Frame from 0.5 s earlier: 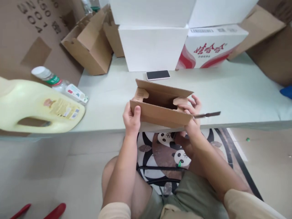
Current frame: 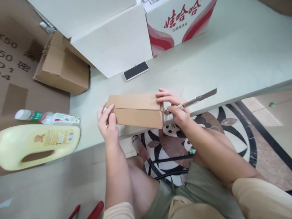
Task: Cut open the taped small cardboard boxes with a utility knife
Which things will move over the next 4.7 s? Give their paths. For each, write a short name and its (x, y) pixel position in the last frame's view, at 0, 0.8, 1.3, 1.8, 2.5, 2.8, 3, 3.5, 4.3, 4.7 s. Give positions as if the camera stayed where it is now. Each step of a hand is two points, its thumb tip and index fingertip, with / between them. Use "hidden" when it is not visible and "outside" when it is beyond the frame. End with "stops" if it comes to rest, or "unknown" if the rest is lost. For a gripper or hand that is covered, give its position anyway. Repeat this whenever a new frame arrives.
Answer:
utility knife: (192, 102) (182, 124) (176, 89) (186, 95) (158, 109) (162, 113) (171, 123) (190, 149) (197, 152) (196, 153)
small brown cardboard box: (136, 111) (138, 101) (130, 111) (144, 111) (147, 111) (147, 111) (147, 110) (151, 107) stops
left hand: (113, 113)/(112, 106) (131, 120)/(132, 121) (120, 132)/(125, 117) (138, 132)/(142, 118) (149, 133)/(151, 118) (149, 133)/(151, 118) (148, 132)/(150, 118) (165, 140)/(149, 114) stops
right hand: (167, 105)/(158, 102) (147, 132)/(138, 127) (170, 99)/(165, 104) (173, 93)/(174, 90) (148, 107)/(147, 102) (153, 110)/(150, 112) (160, 117)/(160, 121) (177, 140)/(176, 145) (181, 143)/(184, 152) (180, 143)/(184, 153)

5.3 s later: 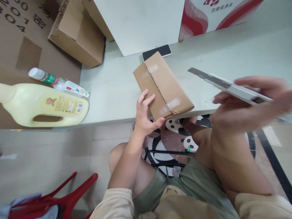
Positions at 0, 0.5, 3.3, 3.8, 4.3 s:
utility knife: (233, 89) (183, 87) (172, 138) (204, 85) (183, 98)
small brown cardboard box: (163, 87) (153, 88) (156, 80) (163, 85) (141, 90)
left hand: (165, 122)/(154, 96) (152, 123)/(141, 98) (158, 115)/(151, 99) (147, 105)/(140, 96) (123, 108)/(123, 95)
right hand: (289, 87)/(208, 85) (175, 96)/(177, 83) (168, 141)/(164, 136) (196, 90)/(198, 78) (177, 103)/(175, 96)

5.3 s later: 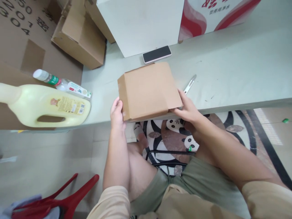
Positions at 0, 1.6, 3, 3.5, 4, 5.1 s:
utility knife: (189, 85) (189, 85) (189, 85) (189, 85) (189, 85) (88, 62)
small brown cardboard box: (150, 91) (167, 108) (163, 85) outside outside outside
left hand: (122, 99)/(121, 97) (130, 103)/(123, 97) (130, 108)/(127, 95) (129, 103)/(128, 96) (137, 101)/(138, 99) (120, 107)/(123, 103)
right hand: (167, 109)/(167, 87) (213, 87)/(193, 88) (186, 98)/(186, 97) outside (252, 50)/(248, 59) (103, 68)/(108, 71)

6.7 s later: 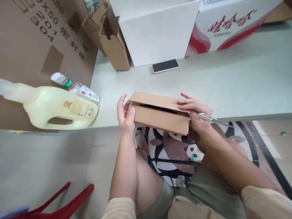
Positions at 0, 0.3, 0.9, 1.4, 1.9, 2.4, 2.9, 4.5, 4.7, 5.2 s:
utility knife: (211, 119) (213, 108) (237, 116) (230, 109) (226, 104) (232, 123) (206, 134) (212, 92) stops
small brown cardboard box: (160, 113) (147, 110) (168, 93) (169, 99) (169, 97) (168, 97) (169, 97) (158, 92) (161, 92) (165, 102)
left hand: (132, 106)/(127, 95) (123, 104)/(128, 98) (155, 108)/(158, 120) (164, 111)/(171, 101) (164, 111)/(170, 101) (163, 112)/(168, 100) (163, 111)/(169, 101) (139, 105)/(135, 100) (142, 105)/(137, 97) (148, 109)/(142, 105)
right hand: (186, 107)/(181, 107) (192, 105)/(185, 99) (203, 114)/(191, 96) (201, 105)/(194, 102) (223, 105)/(217, 95) (204, 117)/(193, 112) (184, 124)/(185, 124) (179, 115)/(175, 103) (184, 105)/(188, 102) (216, 94)/(212, 105)

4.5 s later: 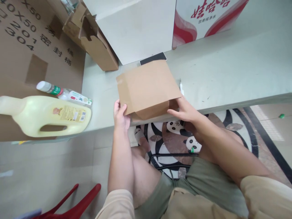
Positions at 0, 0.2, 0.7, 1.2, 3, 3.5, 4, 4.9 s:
utility knife: (181, 87) (181, 87) (181, 87) (181, 87) (181, 87) (152, 105) (89, 68) (164, 107)
small brown cardboard box: (148, 89) (152, 88) (157, 98) (146, 101) (261, 11) stops
small brown cardboard box: (98, 46) (98, 46) (98, 46) (98, 46) (98, 46) (98, 46) (98, 46) (169, 85)
left hand: (126, 104)/(123, 100) (129, 104)/(125, 97) (137, 107)/(132, 103) (122, 102)/(123, 104) (148, 108)/(147, 105) (135, 114)/(139, 110) (126, 111)/(130, 108) (120, 112)/(122, 100)
right hand: (167, 110)/(163, 98) (170, 99)/(175, 95) (198, 85)/(197, 96) (199, 81)/(192, 90) (227, 59)/(231, 68) (182, 99)/(181, 90) (108, 62)/(116, 63) (185, 86)/(190, 68)

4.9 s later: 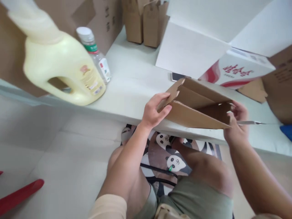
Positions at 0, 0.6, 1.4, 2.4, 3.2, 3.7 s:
utility knife: (246, 123) outside outside outside outside outside
small brown cardboard box: (198, 105) (177, 107) (164, 102) (178, 107) (183, 107) (182, 107)
left hand: (171, 107)/(171, 97) (183, 100)/(175, 96) (167, 95)/(166, 90) unknown
right hand: (224, 113)/(231, 102) (222, 114)/(219, 112) (227, 117)/(226, 111) (220, 126)/(214, 116) (250, 118)/(245, 117) (255, 129)/(248, 132)

